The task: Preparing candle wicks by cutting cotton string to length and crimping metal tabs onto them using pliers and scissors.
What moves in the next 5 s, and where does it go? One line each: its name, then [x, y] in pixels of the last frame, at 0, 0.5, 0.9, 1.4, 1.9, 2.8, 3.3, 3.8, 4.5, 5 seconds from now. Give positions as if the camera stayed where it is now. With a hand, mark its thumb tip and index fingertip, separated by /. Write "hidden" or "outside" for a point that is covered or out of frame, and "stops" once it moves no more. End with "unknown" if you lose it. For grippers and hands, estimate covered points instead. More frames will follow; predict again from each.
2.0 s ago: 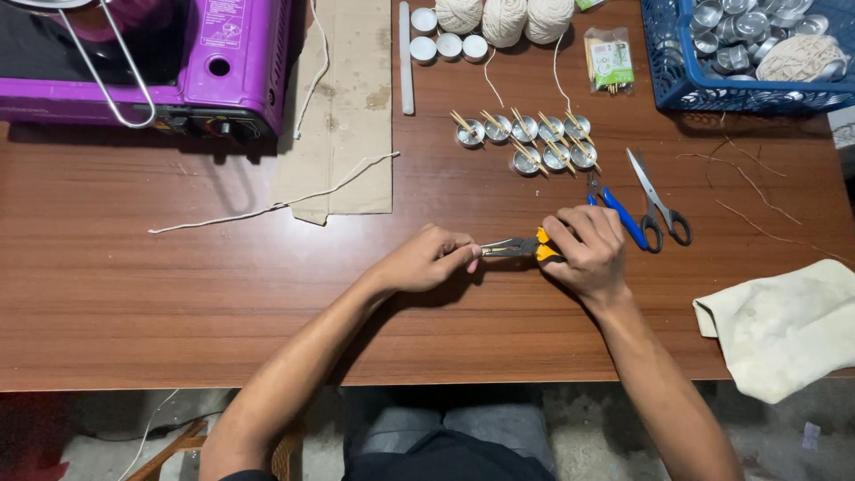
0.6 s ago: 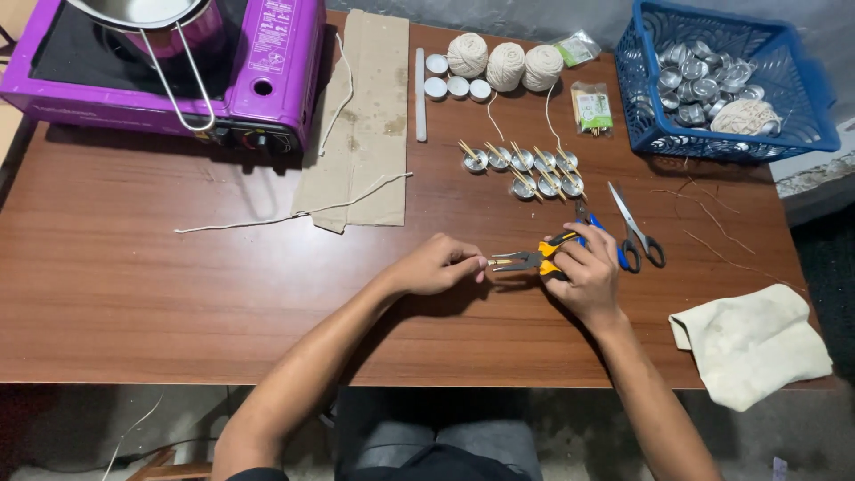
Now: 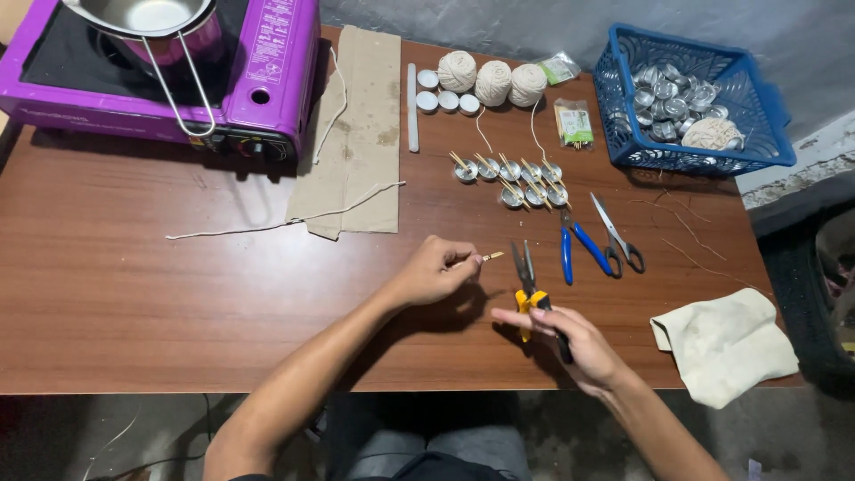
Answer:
yellow-handled needle-nose pliers: [530, 297] [502, 313] [501, 305] [501, 296] [506, 299] [513, 287] [532, 259] [534, 257] [574, 235] [650, 208]
short wick clamped in toothpicks: [492, 255] [485, 251] [485, 251] [485, 246] [489, 249] [484, 251] [489, 268] [491, 268] [480, 247] [471, 229]
left hand: [479, 262]/[469, 283] [471, 255]/[465, 279] [473, 256]/[464, 280] [478, 256]/[476, 272] [481, 257]/[480, 274] [475, 258]/[472, 274] [483, 274]/[480, 288] [486, 274]/[485, 290] [469, 253]/[470, 270] [459, 232]/[456, 255]
right hand: [535, 309]/[519, 321] [512, 310]/[526, 351] [511, 305]/[521, 342] [504, 301]/[504, 295] [487, 321]/[492, 324] [501, 305]/[488, 300] [493, 269]/[511, 268] [493, 270]/[511, 266] [554, 244]/[551, 240] [642, 216]/[649, 197]

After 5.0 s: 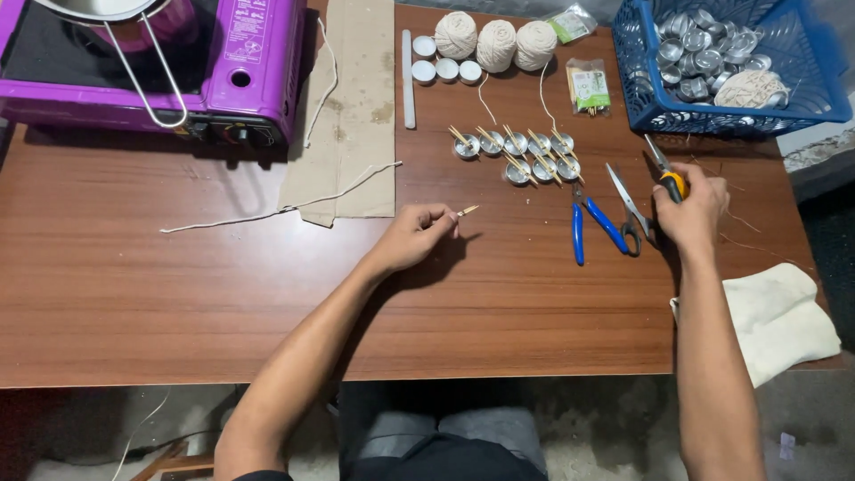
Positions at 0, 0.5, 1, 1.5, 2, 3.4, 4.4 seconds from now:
yellow-handled needle-nose pliers: [671, 179] [653, 178] stops
short wick clamped in toothpicks: [468, 211] [471, 214] [474, 222] [473, 220] [469, 217] [463, 204] [484, 175]
aluminium tealight cup: hidden hidden hidden hidden [686, 86] [492, 168] [490, 169]
left hand: [455, 215]/[453, 240] [459, 219]/[454, 243] [463, 223]/[448, 251] [462, 223]/[449, 251] [458, 220]/[445, 247] [452, 212]/[451, 233] [443, 191]/[448, 220]
right hand: [661, 188]/[670, 166] [650, 185]/[651, 169] [713, 114]/[711, 114] [680, 76]/[704, 85] [693, 83]/[688, 82] [496, 191]/[491, 185] [502, 194]/[499, 190]

